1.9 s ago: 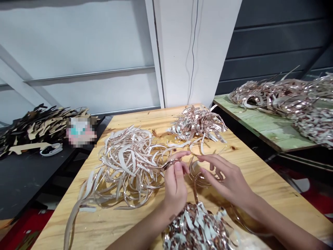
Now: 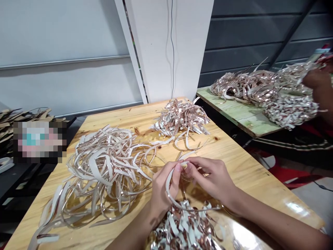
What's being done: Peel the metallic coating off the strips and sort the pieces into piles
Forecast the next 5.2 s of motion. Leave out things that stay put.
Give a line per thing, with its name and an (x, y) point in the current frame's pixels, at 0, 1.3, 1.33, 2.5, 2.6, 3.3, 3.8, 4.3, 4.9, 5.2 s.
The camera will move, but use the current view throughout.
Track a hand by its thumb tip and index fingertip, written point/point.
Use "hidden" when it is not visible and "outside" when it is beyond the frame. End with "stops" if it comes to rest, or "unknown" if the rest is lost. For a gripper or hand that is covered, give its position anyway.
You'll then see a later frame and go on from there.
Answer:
white and rose-gold strip: (169, 182) (166, 183) (166, 183) (190, 179) (190, 178) (185, 169) (183, 176) (182, 173) (184, 170) (184, 170)
left hand: (178, 166)/(184, 169) (178, 164)/(185, 175) (178, 164)/(185, 175) (186, 175)/(192, 185) (184, 174)/(192, 184) (174, 170)/(187, 171) (191, 174)/(187, 187) (181, 170)/(186, 190) (178, 168)/(189, 173) (177, 167)/(187, 174)
right hand: (188, 166)/(182, 166) (192, 160)/(187, 164) (192, 160)/(186, 164) (193, 179)/(193, 188) (195, 177)/(194, 186) (200, 158)/(200, 168) (189, 174)/(194, 184) (195, 162)/(200, 176) (207, 148)/(212, 159) (211, 142)/(216, 153)

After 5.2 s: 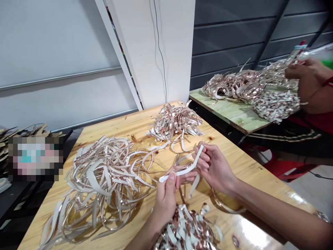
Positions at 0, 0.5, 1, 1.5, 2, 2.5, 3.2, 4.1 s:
white and rose-gold strip: (180, 173) (173, 173) (171, 187) (167, 192) (166, 189) (167, 187) (170, 190) (165, 195)
peeled piece of metallic coating: hidden hidden hidden hidden hidden hidden (198, 150) (201, 133)
left hand: (173, 171)/(184, 177) (164, 171)/(175, 183) (179, 179)/(182, 186) (177, 172)/(182, 188) (173, 172)/(182, 182) (173, 170)/(183, 178) (177, 171)/(188, 173) (170, 180)/(183, 172)
right hand: (201, 144)/(208, 153) (195, 149)/(199, 154) (184, 172)/(190, 182) (185, 169)/(189, 183) (188, 156)/(196, 168) (196, 147)/(203, 158) (201, 142)/(208, 147) (204, 134)/(206, 141)

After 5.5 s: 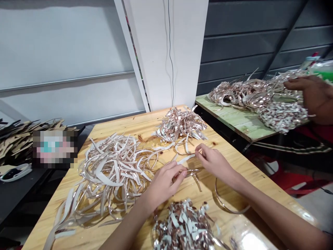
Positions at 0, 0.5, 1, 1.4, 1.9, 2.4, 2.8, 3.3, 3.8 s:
white and rose-gold strip: (185, 159) (186, 159) (186, 154) (166, 196) (169, 190) (172, 191) (157, 203) (150, 210) (147, 218)
left hand: (185, 172)/(187, 176) (186, 171)/(190, 174) (179, 165)/(175, 152) (185, 169)/(187, 182) (180, 169)/(181, 182) (181, 173)/(182, 186) (162, 185)/(166, 197) (148, 189)/(154, 203) (149, 189)/(157, 198)
right hand: (195, 152)/(196, 154) (194, 154)/(194, 156) (196, 148)/(197, 152) (186, 168)/(187, 174) (182, 174)/(182, 177) (182, 180)/(183, 181) (166, 192)/(169, 194) (159, 187)/(158, 189) (154, 187)/(152, 189)

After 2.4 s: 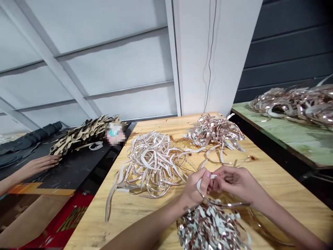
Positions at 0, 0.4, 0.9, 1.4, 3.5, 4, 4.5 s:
white and rose-gold strip: (199, 187) (184, 193) (176, 196) (174, 200) (198, 119) (220, 129) (229, 130)
left hand: (211, 172)/(210, 186) (193, 176)/(195, 189) (180, 177)/(183, 191) (180, 178)/(184, 188) (193, 133)/(204, 146) unknown
right hand: (212, 179)/(211, 181) (196, 183)/(198, 187) (188, 180)/(187, 182) (184, 178)/(182, 179) (219, 144)/(216, 151) (223, 142)/(236, 148) (232, 128)/(240, 138)

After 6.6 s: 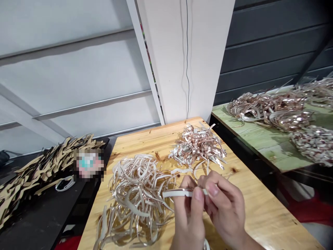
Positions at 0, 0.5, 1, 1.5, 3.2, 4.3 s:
white and rose-gold strip: (185, 193) (193, 193) (197, 187) (176, 183) (173, 186) (165, 192)
left hand: (192, 189)/(194, 194) (192, 182)/(208, 203) (191, 179)/(195, 186) (162, 187)/(170, 182) unknown
right hand: (206, 181)/(209, 206) (215, 161)/(220, 182) (242, 157)/(247, 179) (205, 161)/(204, 167) (197, 175)/(194, 191) (183, 181)/(189, 196)

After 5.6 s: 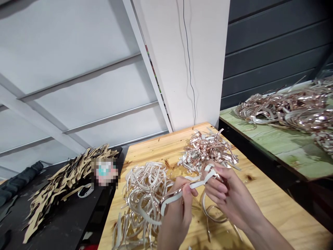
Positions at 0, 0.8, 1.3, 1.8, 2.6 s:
white and rose-gold strip: (180, 193) (169, 192) (133, 185) hidden hidden
peeled piece of metallic coating: (209, 172) (198, 172) (206, 245) hidden hidden
left hand: (187, 187)/(196, 196) (186, 186)/(193, 192) (132, 184)/(142, 193) (141, 166)/(146, 162) (129, 180)/(127, 192)
right hand: (211, 166)/(218, 180) (202, 172)/(204, 183) (211, 232)/(196, 223) outside (186, 212)/(186, 209)

